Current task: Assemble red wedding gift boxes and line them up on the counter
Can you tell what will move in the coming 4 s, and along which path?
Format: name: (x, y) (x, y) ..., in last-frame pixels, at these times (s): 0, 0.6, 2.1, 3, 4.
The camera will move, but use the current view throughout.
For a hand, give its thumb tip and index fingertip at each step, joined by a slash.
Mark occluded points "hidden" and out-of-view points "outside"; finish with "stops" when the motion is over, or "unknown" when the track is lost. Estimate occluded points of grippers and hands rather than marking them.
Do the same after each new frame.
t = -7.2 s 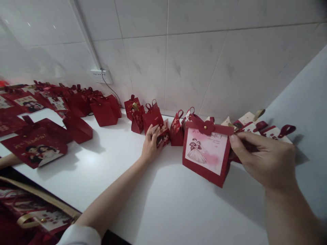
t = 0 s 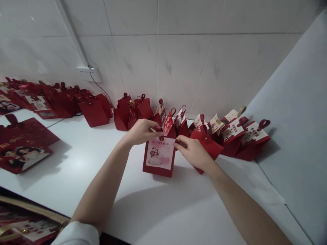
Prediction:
red gift box with pink bride-and-groom picture: (160, 155) (179, 159) (180, 158) (177, 159) (171, 162)
left hand: (164, 133)/(160, 135) (178, 130)/(178, 136) (181, 133)/(177, 141) (181, 133)/(176, 141) (174, 149)/(176, 152)
right hand: (175, 144)/(175, 147) (196, 137)/(197, 141) (187, 138)/(186, 133) (186, 138)/(185, 138) (186, 150)/(180, 150)

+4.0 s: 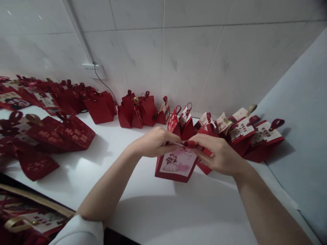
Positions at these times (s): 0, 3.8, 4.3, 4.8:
red gift box with clear window: (99, 110) (188, 137) (186, 142) (188, 171)
right hand: (192, 149)/(186, 150) (217, 131)/(214, 145) (229, 173)/(201, 159) (215, 200)/(214, 203)

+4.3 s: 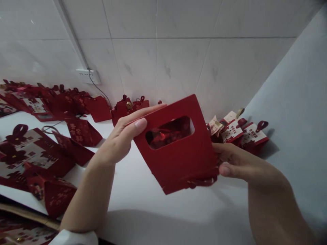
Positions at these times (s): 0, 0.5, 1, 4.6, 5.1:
red gift box with clear window: (176, 145) (179, 175) (239, 103) (112, 113) (112, 113)
red gift box with clear window: (99, 109) (99, 109) (99, 109) hidden (109, 53)
left hand: (145, 117)/(163, 106) (154, 118)/(173, 132) (135, 100)/(157, 102) unknown
right hand: (218, 173)/(194, 161) (207, 199)/(207, 203) (228, 148)/(240, 178) (209, 147)/(207, 146) (233, 158)/(228, 152)

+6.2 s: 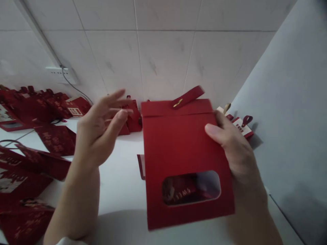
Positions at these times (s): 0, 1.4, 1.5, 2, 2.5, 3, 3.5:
red gift box with clear window: (186, 163) (166, 144) (165, 134) (150, 161) (155, 146) (166, 152) (107, 95)
left hand: (131, 119)/(129, 93) (115, 126)/(140, 112) (131, 146)/(138, 112) (115, 130)/(147, 112) (117, 129)/(142, 107) (145, 163)/(153, 118) (92, 122)/(90, 101)
right hand: (203, 126)/(194, 117) (202, 130)/(210, 136) (207, 126)/(214, 133) (197, 191)/(200, 193) (197, 171)/(204, 181) (203, 140)/(207, 136) (180, 143)/(172, 132)

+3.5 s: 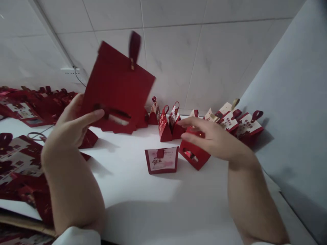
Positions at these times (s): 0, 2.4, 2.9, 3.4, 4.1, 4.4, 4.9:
red gift box with pink bride-and-groom picture: (162, 160) (154, 149) (152, 153) (161, 141) stops
red gift box with clear window: (118, 90) (142, 126) stops
right hand: (185, 135)/(177, 125) (169, 167)/(162, 164) (165, 175)/(156, 171) (168, 160)/(164, 152) (174, 151)/(173, 144) (176, 150)/(174, 145) (177, 150)/(174, 147)

